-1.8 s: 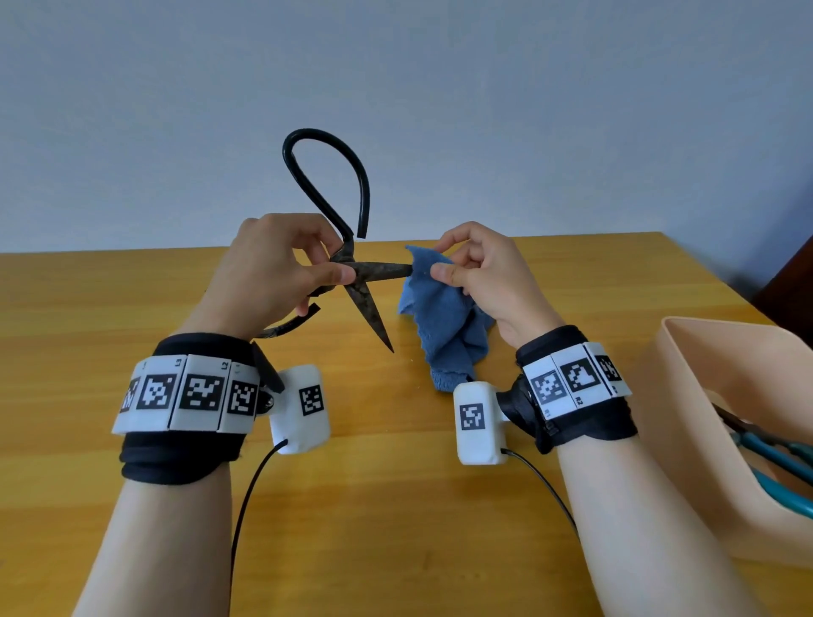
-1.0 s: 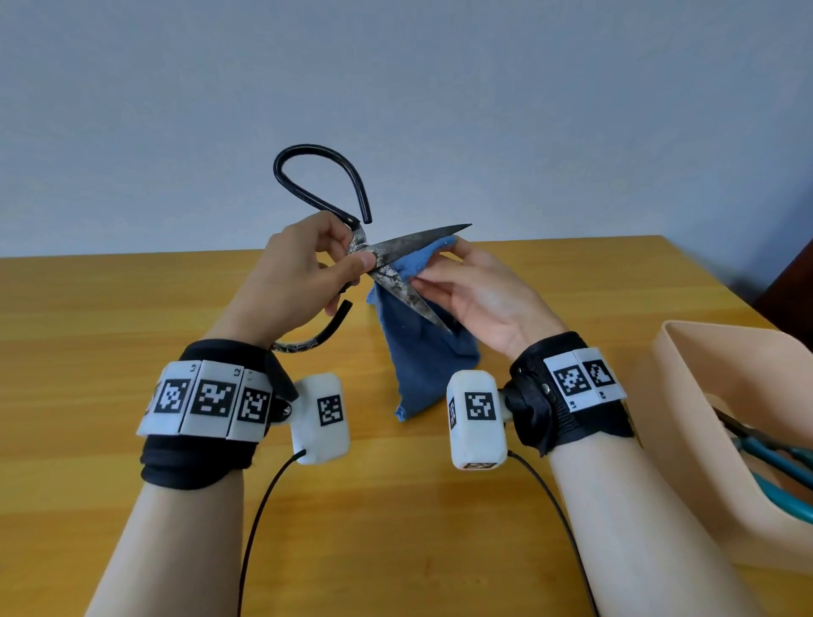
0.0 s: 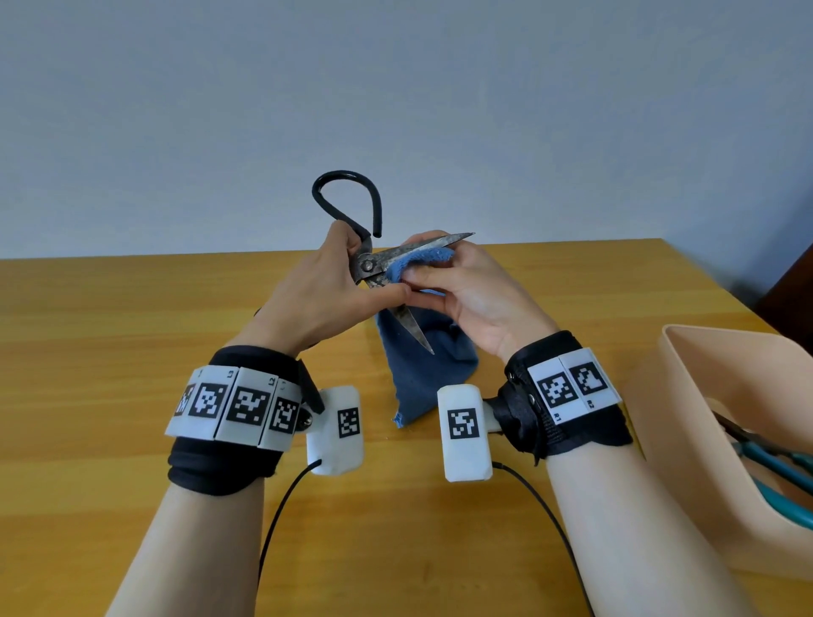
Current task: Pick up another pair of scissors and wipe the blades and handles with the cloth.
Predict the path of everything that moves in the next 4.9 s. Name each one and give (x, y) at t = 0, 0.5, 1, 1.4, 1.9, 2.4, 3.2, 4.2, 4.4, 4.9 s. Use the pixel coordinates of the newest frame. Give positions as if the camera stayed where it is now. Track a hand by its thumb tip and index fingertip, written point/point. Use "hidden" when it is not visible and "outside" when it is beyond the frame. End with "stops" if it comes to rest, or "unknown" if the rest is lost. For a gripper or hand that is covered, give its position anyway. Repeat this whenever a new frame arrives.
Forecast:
large black loop-handled scissors: (367, 266) (374, 263) (381, 260) (378, 260) (380, 254) (381, 255) (381, 254) (381, 255) (382, 254) (349, 245)
blue cloth: (426, 346) (425, 342) (429, 334) (426, 336) (427, 325) (420, 338) (424, 336) (423, 336) (424, 335) (424, 321)
left hand: (408, 284)/(364, 258) (401, 290)/(375, 249) (410, 287)/(379, 240) (411, 289)/(379, 239) (389, 253)/(373, 235) (388, 255)/(379, 236) (390, 255)/(381, 235) (390, 257)/(381, 235) (391, 258)/(382, 236) (362, 244)/(348, 231)
right hand: (404, 273)/(403, 249) (393, 268)/(396, 255) (402, 259)/(412, 243) (399, 257)/(410, 243) (421, 243)/(442, 230) (403, 260)/(417, 235) (402, 259)/(417, 234) (408, 259)/(422, 236) (408, 260)/(420, 239) (442, 244)/(443, 235)

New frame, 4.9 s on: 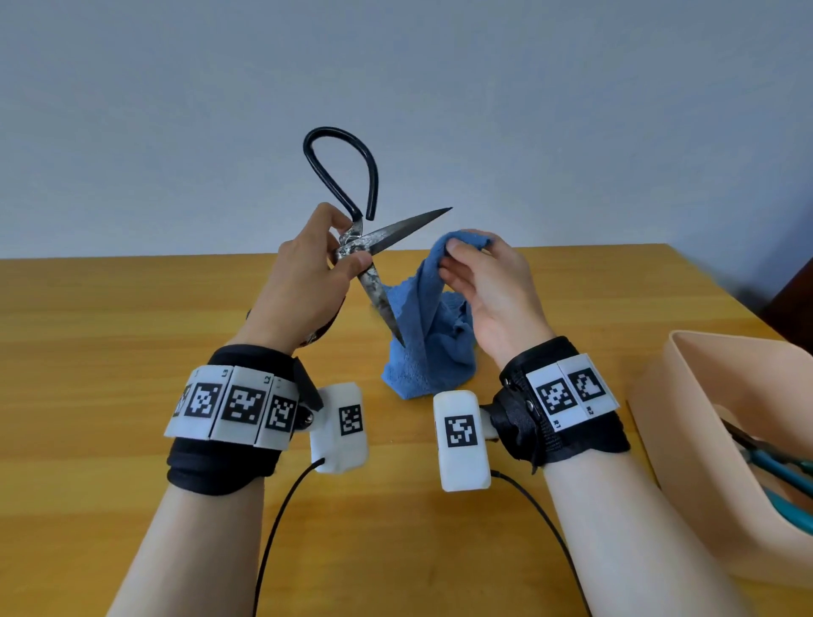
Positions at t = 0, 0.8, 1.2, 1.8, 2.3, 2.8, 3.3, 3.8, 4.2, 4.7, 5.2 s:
large black loop-handled scissors: (356, 248) (391, 254) (382, 254) (388, 258) (389, 260) (378, 259) (383, 260) (383, 260) (363, 257) (349, 249) (357, 253)
left hand: (369, 247)/(355, 234) (402, 258)/(388, 242) (396, 258)/(382, 241) (399, 259)/(386, 241) (399, 262)/(386, 243) (390, 261)/(377, 242) (398, 262)/(386, 245) (399, 263)/(385, 242) (377, 258)/(364, 240) (366, 249)/(351, 234) (374, 256)/(359, 238)
right hand: (448, 248)/(450, 239) (422, 251)/(445, 235) (422, 250)/(448, 231) (431, 244)/(455, 225) (432, 246)/(448, 230) (427, 244)/(447, 228) (425, 249)/(445, 227) (454, 228)/(481, 218) (490, 229)/(509, 226) (462, 280)/(448, 264) (458, 332)/(458, 324)

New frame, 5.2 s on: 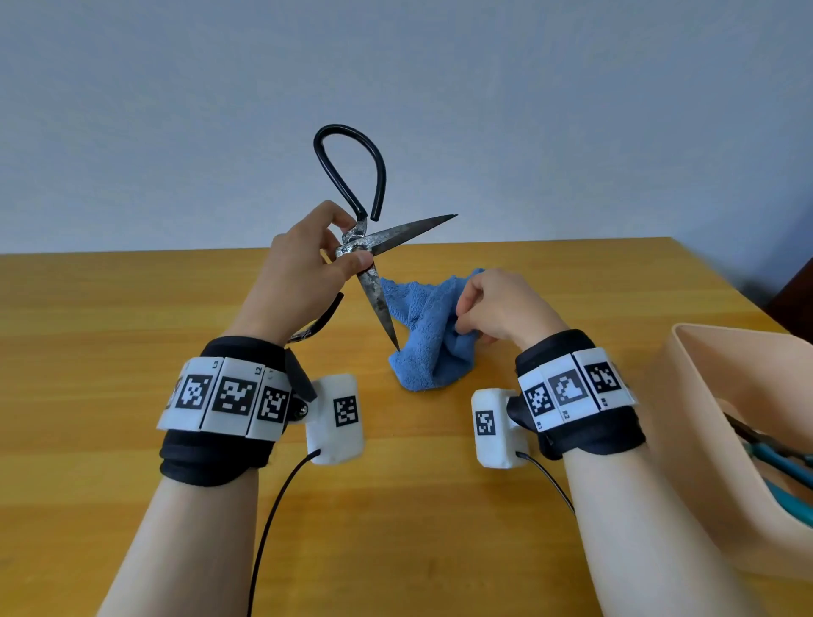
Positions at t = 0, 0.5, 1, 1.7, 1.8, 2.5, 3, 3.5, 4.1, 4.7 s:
large black loop-handled scissors: (357, 246) (360, 242) (380, 244) (391, 251) (390, 251) (388, 249) (377, 246) (395, 246) (368, 267) (389, 273)
blue cloth: (433, 329) (422, 273) (409, 304) (418, 305) (419, 302) (425, 299) (438, 299) (431, 322) (455, 304) (424, 330)
left hand: (373, 248)/(358, 230) (376, 242)/(361, 228) (396, 245)/(381, 228) (406, 255)/(393, 235) (404, 256)/(392, 237) (405, 254)/(390, 234) (395, 248)/(379, 231) (409, 251)/(396, 232) (378, 272)/(370, 250) (392, 283)/(394, 259)
right hand: (459, 325)/(459, 318) (464, 220)/(475, 211) (425, 243)/(439, 233) (439, 243)/(445, 225) (446, 249)/(448, 220) (456, 244)/(462, 211) (460, 225)/(469, 216) (436, 238)/(452, 218) (455, 215)/(484, 198) (405, 279)/(432, 250)

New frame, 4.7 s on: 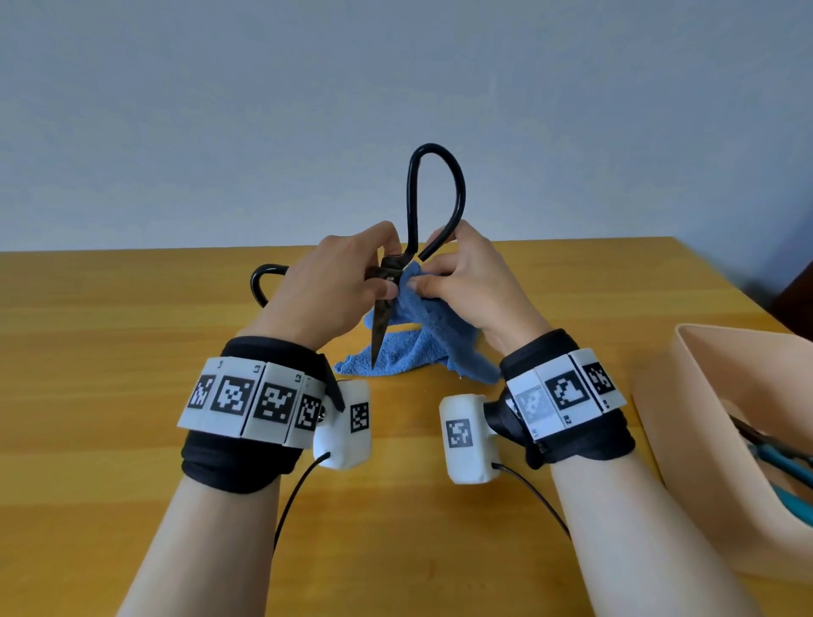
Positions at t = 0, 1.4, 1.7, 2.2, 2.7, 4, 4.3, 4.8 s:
large black loop-handled scissors: (390, 272) (326, 235) (365, 230) (354, 179) (290, 186) (181, 262) (253, 295) (136, 262)
blue cloth: (426, 329) (443, 303) (413, 310) (433, 343) (432, 434) (436, 535) outside (393, 531)
left hand: (394, 282)/(396, 258) (341, 237)/(326, 221) (375, 232)/(360, 217) (377, 184)/(350, 171) (314, 190)/(276, 182) (193, 268)/(174, 264) (258, 293)/(231, 285) (146, 266)/(132, 256)
right hand: (406, 278)/(434, 249) (468, 230)/(485, 218) (409, 235)/(420, 229) (380, 216)/(404, 178) (380, 276)/(381, 218) (427, 271)/(460, 255) (300, 381)/(332, 325) (430, 284)/(461, 274)

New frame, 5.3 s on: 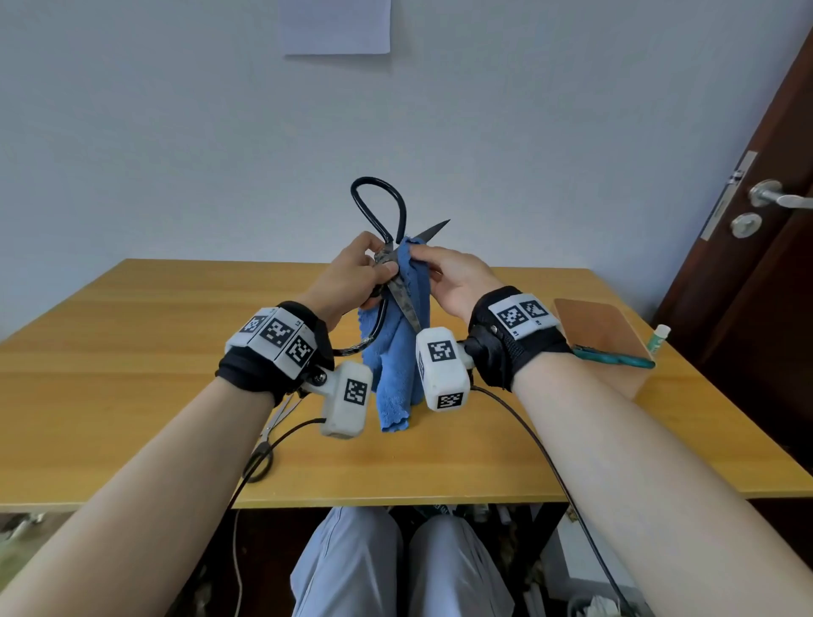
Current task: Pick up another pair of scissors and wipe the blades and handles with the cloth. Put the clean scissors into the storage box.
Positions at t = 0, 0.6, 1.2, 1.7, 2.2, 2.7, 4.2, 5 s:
large black loop-handled scissors: (386, 261) (357, 270) (333, 257) (388, 234) (463, 141) (562, 147) (607, 351) (602, 351)
blue cloth: (395, 338) (448, 295) (429, 359) stops
left hand: (391, 263)/(386, 260) (364, 271)/(359, 270) (341, 253)/(335, 261) (333, 220)/(344, 234) (412, 215)/(430, 223) (518, 220)/(515, 209) (592, 367)/(567, 361) (541, 307)/(519, 326)
right hand: (408, 252)/(410, 251) (475, 225)/(483, 231) (406, 298)/(394, 306) (439, 236)/(440, 266) (491, 177)/(477, 202) (593, 179)/(580, 200) (634, 357)/(656, 364) (580, 285)/(592, 292)

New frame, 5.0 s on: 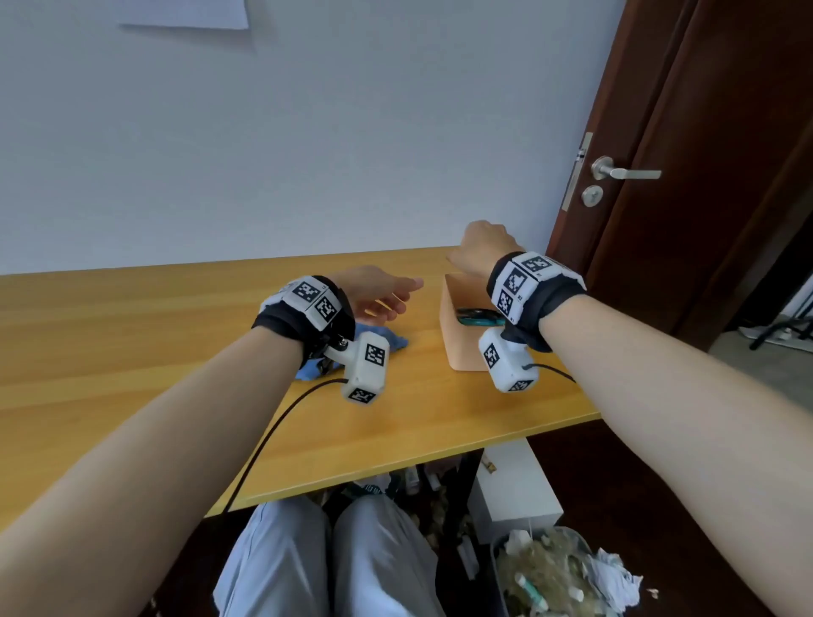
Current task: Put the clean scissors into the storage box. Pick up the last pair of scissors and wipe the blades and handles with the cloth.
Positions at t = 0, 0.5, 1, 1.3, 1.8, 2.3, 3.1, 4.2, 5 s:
blue cloth: (368, 341) (368, 341) (368, 341) (368, 341) (368, 341) (368, 341) (312, 350) (273, 326) (300, 353)
small gray-handled scissors: (140, 465) (140, 465) (126, 470) (147, 452) (184, 412) (254, 349) (281, 331) (205, 253) (246, 318)
left hand: (421, 281)/(405, 301) (230, 359)/(226, 363) (107, 490)/(119, 464) (125, 481)/(118, 467) (177, 416)/(176, 415) (255, 346)/(250, 359) (280, 325)/(295, 335) (210, 251)/(216, 257) (247, 314)/(253, 326)
right hand: (454, 256)/(464, 262) (255, 355)/(264, 361) (152, 464)/(140, 471) (174, 452)/(186, 450) (186, 401)/(199, 403) (285, 331)/(272, 338) (341, 324)/(342, 325) (339, 319)/(332, 324) (336, 289)/(327, 276)

